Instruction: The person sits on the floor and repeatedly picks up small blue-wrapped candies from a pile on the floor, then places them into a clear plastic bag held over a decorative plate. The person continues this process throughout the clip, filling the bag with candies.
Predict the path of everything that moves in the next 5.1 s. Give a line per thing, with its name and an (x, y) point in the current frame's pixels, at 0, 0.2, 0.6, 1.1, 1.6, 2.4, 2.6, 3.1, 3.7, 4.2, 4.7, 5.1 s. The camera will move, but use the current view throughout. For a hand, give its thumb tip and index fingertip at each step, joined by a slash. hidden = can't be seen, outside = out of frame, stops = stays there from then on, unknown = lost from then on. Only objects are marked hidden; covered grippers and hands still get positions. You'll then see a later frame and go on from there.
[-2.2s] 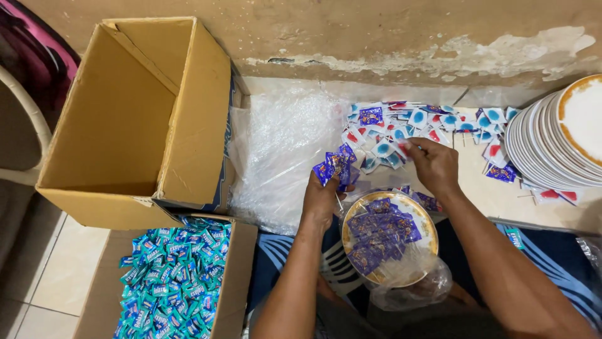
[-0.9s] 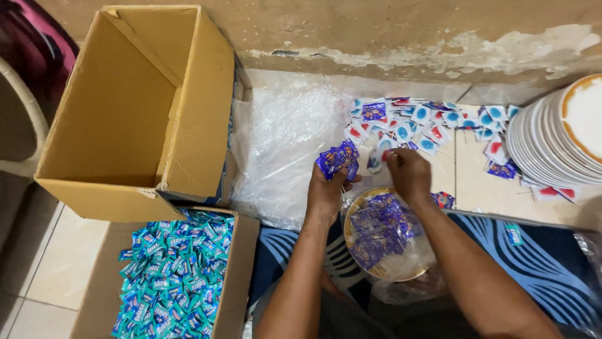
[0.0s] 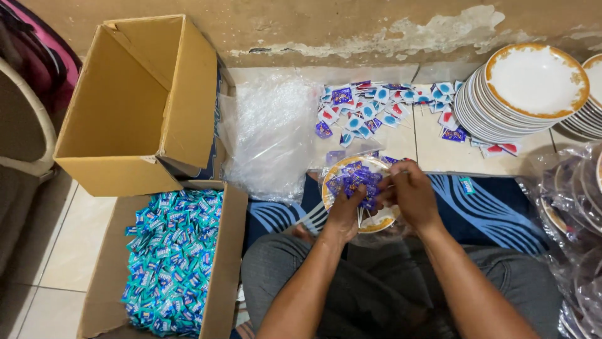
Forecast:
bunch of purple-wrapped lollipops: (359, 186) (356, 189) (362, 190) (378, 200) (392, 235) (371, 189) (370, 183) hidden hidden hidden hidden hidden
bunch of purple-wrapped lollipops: hidden hidden hidden hidden hidden hidden hidden hidden hidden (400, 144) (358, 154) (355, 157)
left hand: (364, 184)/(363, 183) (362, 189)/(358, 184) (360, 193)/(357, 186) (380, 202)/(371, 190) (367, 218)/(364, 210) (366, 213)/(362, 209) (366, 215)/(363, 211) (365, 216)/(365, 210) (347, 166)/(340, 167) (361, 162)/(352, 163) (356, 157)/(358, 153) (351, 160)/(351, 159)
right hand: (392, 171)/(389, 171) (394, 185)/(391, 184) (374, 206)/(367, 207) (382, 210)/(380, 213) (400, 242)/(399, 248) (373, 228)/(368, 219) (364, 230)/(365, 227) (371, 232)/(372, 230) (393, 164)/(392, 160) (403, 145)/(405, 142) (384, 144)/(379, 148) (440, 153)/(446, 141)

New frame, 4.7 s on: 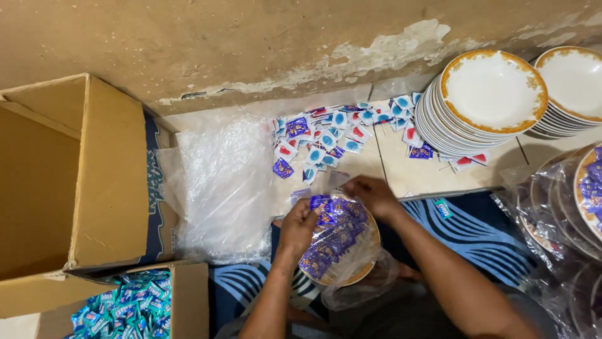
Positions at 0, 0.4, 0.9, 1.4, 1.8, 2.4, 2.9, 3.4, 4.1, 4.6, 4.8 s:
bunch of purple-wrapped lollipops: (321, 204) (319, 205) (313, 206) (319, 212) (314, 204) (303, 200) (310, 201) (309, 203) stops
purple-wrapped lollipop: (421, 151) (416, 154) (361, 182) (340, 186) (321, 205) hidden hidden hidden hidden hidden hidden
red lollipop in wrapper: hidden hidden (410, 140) (410, 140) (410, 140) (410, 140) (410, 140) (410, 140) (412, 143) (404, 166) (402, 174)
left hand: (319, 208)/(321, 203) (315, 209)/(315, 207) (312, 210)/(309, 202) (321, 217)/(318, 203) (318, 204)/(315, 204) (308, 199)/(306, 198) (315, 200)/(311, 197) (314, 205)/(306, 198) (303, 203)/(294, 198) (301, 200)/(298, 200) (299, 200)/(297, 200)
right hand: (348, 185)/(344, 187) (410, 173)/(413, 158) (362, 189)/(365, 177) (339, 190)/(342, 180) (321, 216)/(329, 203) (372, 161)/(379, 149) (392, 175)/(396, 178) (356, 201)/(353, 187) (383, 165)/(395, 145) (405, 183)/(404, 174) (406, 183)/(412, 169)

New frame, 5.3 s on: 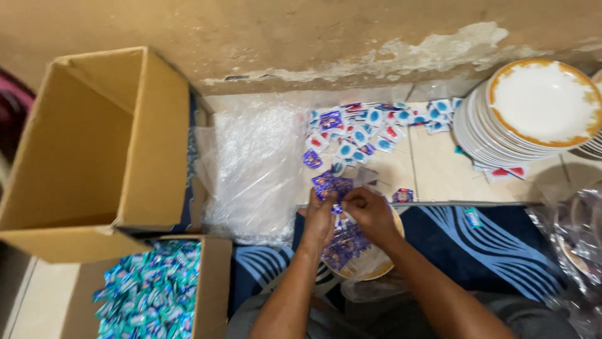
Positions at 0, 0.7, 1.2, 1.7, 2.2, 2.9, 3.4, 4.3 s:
clear plastic bag: (367, 250) (367, 250) (367, 250) (367, 250) (367, 250) (367, 250) (367, 250) (367, 235)
bunch of purple-wrapped lollipops: (332, 187) (326, 188) (329, 189) (341, 196) (339, 209) (366, 242) (391, 258) (368, 214)
red lollipop in wrapper: (499, 173) (500, 173) (477, 186) (417, 200) (377, 197) hidden hidden hidden
left hand: (334, 191)/(327, 187) (329, 194)/(320, 186) (333, 194)/(324, 186) (338, 196)/(337, 187) (350, 218)/(344, 207) (375, 258)/(362, 246) (385, 285)/(371, 251) (364, 261)/(358, 252)
right hand: (345, 203)/(347, 196) (498, 190)/(498, 185) (479, 193)/(486, 193) (426, 196)/(419, 184) (370, 192)/(376, 177) (375, 264)/(370, 274) (399, 268)/(400, 282) (355, 251)/(360, 252)

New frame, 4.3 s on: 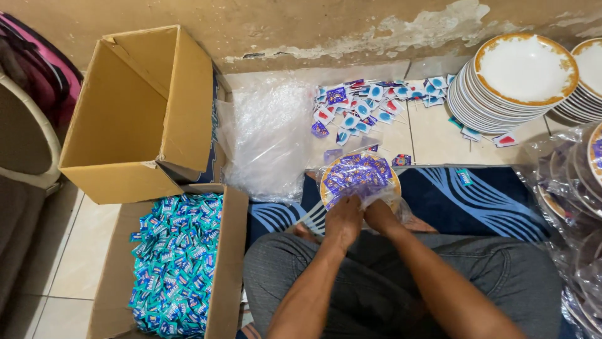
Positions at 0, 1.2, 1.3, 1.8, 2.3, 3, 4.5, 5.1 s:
left hand: (362, 211)/(358, 204) (366, 217)/(362, 212) (366, 216)/(362, 209) (333, 159)/(329, 160) (328, 150)/(324, 153) (319, 136)/(319, 130) (318, 137)/(311, 134) (308, 133)/(301, 132)
right hand: (356, 212)/(360, 214) (362, 232)/(362, 229) (363, 229)/(357, 225) (365, 159)/(364, 159) (338, 140)/(331, 134) (345, 152)/(335, 156) (331, 131)/(320, 127) (342, 138)/(345, 139)

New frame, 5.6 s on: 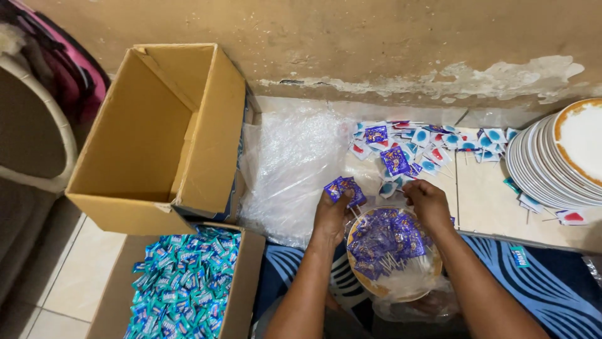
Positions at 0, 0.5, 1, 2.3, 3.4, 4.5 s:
bunch of purple-wrapped lollipops: (344, 192) (337, 188) (339, 185) (331, 187) (339, 187) (382, 248)
left hand: (352, 188)/(344, 183) (341, 188)/(334, 184) (332, 180)/(332, 181) (336, 187)/(327, 184) (344, 183)/(337, 180) (397, 260)/(391, 246)
right hand: (407, 187)/(403, 188) (365, 211)/(364, 215) (369, 170)/(365, 165) (376, 176)/(374, 172) (380, 166)/(381, 168) (414, 237)/(422, 232)

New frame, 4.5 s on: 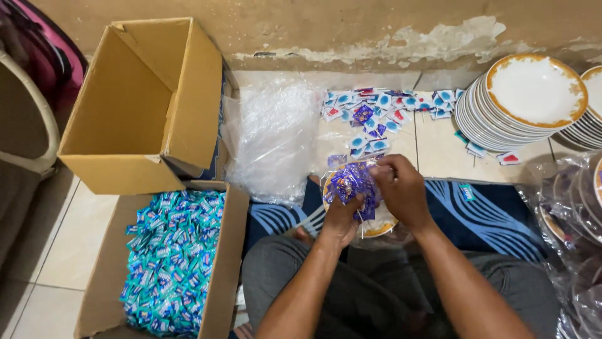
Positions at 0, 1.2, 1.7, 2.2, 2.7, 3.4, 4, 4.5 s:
bunch of purple-wrapped lollipops: (350, 186) (350, 198) (358, 201) (368, 204) (419, 217) (371, 189) hidden hidden
left hand: (363, 193)/(357, 183) (361, 206)/(353, 195) (366, 210)/(356, 201) (375, 215)/(367, 207) (374, 230)/(363, 203) (366, 221)/(365, 219) (363, 230)/(359, 223) (361, 192)/(355, 187)
right hand: (373, 166)/(379, 162) (368, 220)/(371, 219) (363, 223)/(363, 227) (370, 225)/(366, 236) (423, 238)/(416, 249) (366, 223)/(370, 232) (377, 235)/(374, 231) (389, 236)/(385, 239)

